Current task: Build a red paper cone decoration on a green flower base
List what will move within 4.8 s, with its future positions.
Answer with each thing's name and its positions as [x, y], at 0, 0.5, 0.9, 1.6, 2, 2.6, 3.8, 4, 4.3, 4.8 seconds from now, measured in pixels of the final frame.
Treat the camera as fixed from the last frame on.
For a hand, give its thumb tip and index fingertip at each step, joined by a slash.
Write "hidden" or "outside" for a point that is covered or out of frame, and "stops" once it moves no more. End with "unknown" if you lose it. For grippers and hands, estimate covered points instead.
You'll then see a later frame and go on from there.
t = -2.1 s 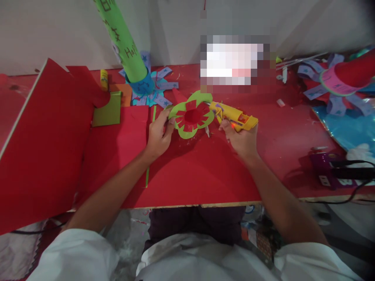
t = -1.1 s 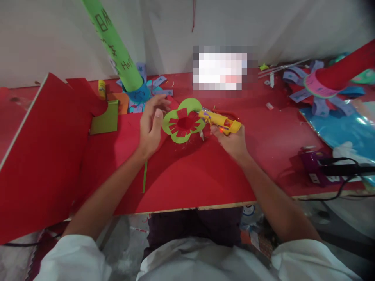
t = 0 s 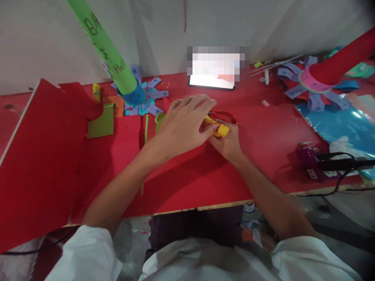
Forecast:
red paper cone with green flower base: [165, 116] [165, 116] [165, 116] [165, 116] [176, 125] [178, 126] [178, 126] [178, 126] [177, 124] [173, 121]
yellow hot glue gun: [217, 128] [217, 128] [216, 128] [212, 122] [210, 127] [211, 128] [209, 126] [208, 126] [218, 122] [213, 129]
left hand: [211, 125]/[220, 108] [209, 124]/[221, 108] [208, 123]/[221, 108] [176, 103]/[173, 100] [174, 105]/[179, 108] [177, 106]/[182, 110] [179, 106]/[183, 111] [179, 105]/[183, 111] [175, 102]/[175, 108] [167, 96]/[171, 102]
right hand: [203, 132]/[207, 131] [204, 132]/[206, 130] [204, 131]/[204, 130] [199, 130]/[201, 125] [199, 134]/[202, 133] [199, 134]/[205, 136] [200, 130]/[207, 134] [198, 131]/[206, 134] [205, 128]/[209, 125] unknown

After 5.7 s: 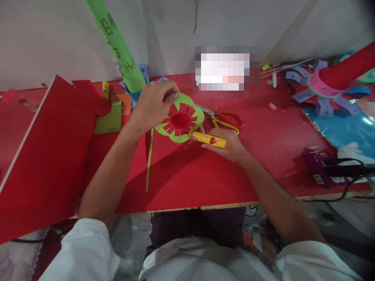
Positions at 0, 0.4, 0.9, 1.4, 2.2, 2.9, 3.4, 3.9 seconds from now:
red paper cone with green flower base: [180, 119] [181, 122] [162, 127] stops
yellow hot glue gun: [209, 140] [203, 142] [200, 143] [197, 145] [192, 146] [191, 146] [192, 146] [196, 145]
left hand: [178, 93]/[179, 101] [179, 99]/[180, 104] [170, 90]/[174, 90] [196, 150]/[200, 140] [192, 151]/[195, 144] [189, 151]/[195, 144] [189, 151]/[196, 142] [145, 117]/[143, 108]
right hand: [201, 147]/[207, 144] [197, 149]/[205, 145] [196, 148]/[202, 143] [198, 148]/[198, 144] [192, 149]/[194, 147] [192, 148]/[192, 146] [192, 148]/[193, 147] [193, 148]/[198, 148]

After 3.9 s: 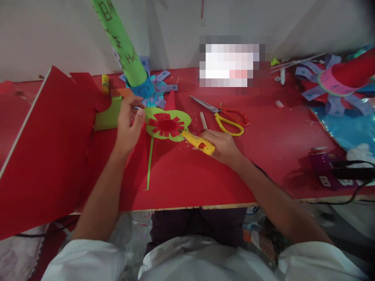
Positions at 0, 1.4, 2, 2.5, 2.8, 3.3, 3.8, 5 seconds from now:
red paper cone with green flower base: [167, 124] [180, 118] [180, 117] [180, 117] [180, 116] [181, 116] [198, 107] [198, 107]
yellow hot glue gun: [199, 143] [204, 139] [205, 138] [205, 138] [203, 138] [203, 141] [201, 140] [199, 141]
left hand: [146, 112]/[144, 102] [168, 126]/[169, 121] [168, 126]/[170, 118] [168, 126]/[170, 117] [168, 127]/[170, 117] [168, 126]/[170, 118] [161, 119]/[165, 109] [202, 159]/[205, 147]
right hand: [196, 146]/[201, 146] [206, 142]/[208, 141] [205, 140]/[208, 139] [203, 140]/[209, 140] [204, 141]/[207, 139] [203, 143]/[206, 143] [203, 141]/[205, 141] [207, 137]/[207, 137]

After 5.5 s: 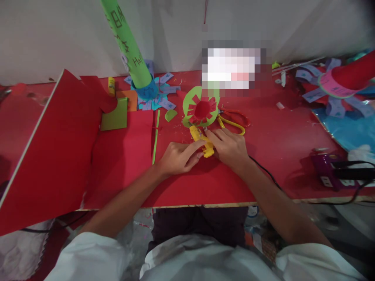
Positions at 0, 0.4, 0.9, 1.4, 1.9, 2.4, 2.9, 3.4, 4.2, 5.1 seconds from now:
red paper cone with green flower base: [201, 108] [201, 108] [201, 108] [193, 110] [192, 124] [192, 125] [194, 116] [194, 116] [194, 116] [195, 123]
yellow hot glue gun: [202, 141] [202, 141] [223, 128] [232, 124] [226, 135] [218, 136] [225, 137] [219, 136] [219, 136] [227, 136]
left hand: [201, 154]/[205, 143] [194, 144]/[200, 136] [197, 127]/[192, 122] [188, 92]/[188, 97] [188, 108]/[191, 107] [190, 111]/[194, 109] [226, 136]/[228, 129] [221, 140]/[223, 134] [220, 141]/[223, 135] [189, 106]/[191, 112]
right hand: [208, 138]/[205, 132] [207, 140]/[207, 136] [215, 132]/[218, 129] [221, 129]/[226, 125] [213, 139]/[217, 133] [208, 142]/[212, 138] [217, 137]/[217, 137] [216, 137]/[215, 136] [220, 138]/[219, 139] [219, 138]/[221, 135]

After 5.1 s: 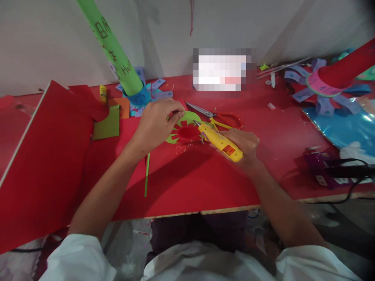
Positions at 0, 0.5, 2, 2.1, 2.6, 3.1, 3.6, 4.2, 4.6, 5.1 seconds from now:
red paper cone with green flower base: [186, 130] [187, 132] [187, 131] [187, 130] [187, 131] [179, 137] [173, 142] [181, 109] [189, 111] [181, 115]
yellow hot glue gun: [220, 141] [215, 144] [213, 142] [214, 142] [210, 142] [235, 132] [230, 131] [230, 130] [229, 130] [228, 128]
left hand: [180, 113]/[183, 118] [183, 115]/[188, 120] [183, 115]/[183, 120] [183, 115]/[182, 120] [186, 114]/[182, 121] [187, 118]/[180, 124] [177, 121]/[179, 126] [181, 118]/[188, 106] [191, 112]/[183, 110] unknown
right hand: [212, 143]/[214, 140] [211, 142]/[211, 140] [210, 141]/[210, 138] [210, 141]/[211, 138] [209, 140]/[210, 140] [220, 134]/[225, 130] [217, 134]/[222, 129] stops

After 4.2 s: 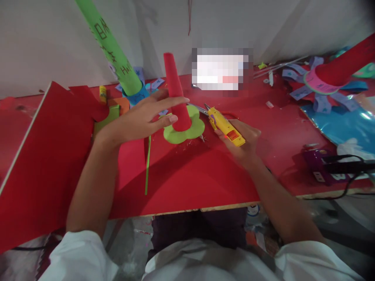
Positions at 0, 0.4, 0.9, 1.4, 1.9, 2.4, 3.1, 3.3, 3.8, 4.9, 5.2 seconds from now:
red paper cone with green flower base: [179, 108] [186, 109] [178, 114] [172, 118] [171, 114] [170, 121] [170, 119] [170, 118] [184, 121] stops
yellow hot glue gun: [226, 127] [224, 127] [224, 125] [225, 124] [232, 124] [251, 132] stops
translucent hot glue stick: [202, 137] [202, 137] [202, 137] [202, 137] [202, 137] [202, 137] [194, 124] hidden hidden [232, 115] [232, 115]
small rounded green paper piece: hidden hidden hidden hidden hidden hidden hidden hidden [160, 120] [156, 113] [160, 120]
left hand: [179, 117]/[186, 105] [189, 110]/[181, 109] unknown
right hand: [215, 132]/[219, 127] [215, 131]/[219, 127] [217, 129]/[220, 126] [216, 128]/[220, 125] [235, 136]/[234, 124] [259, 130]/[260, 128] [199, 130]/[192, 120] [216, 121]/[211, 111] [215, 119]/[211, 114] [205, 126]/[198, 121] [208, 126]/[201, 124]

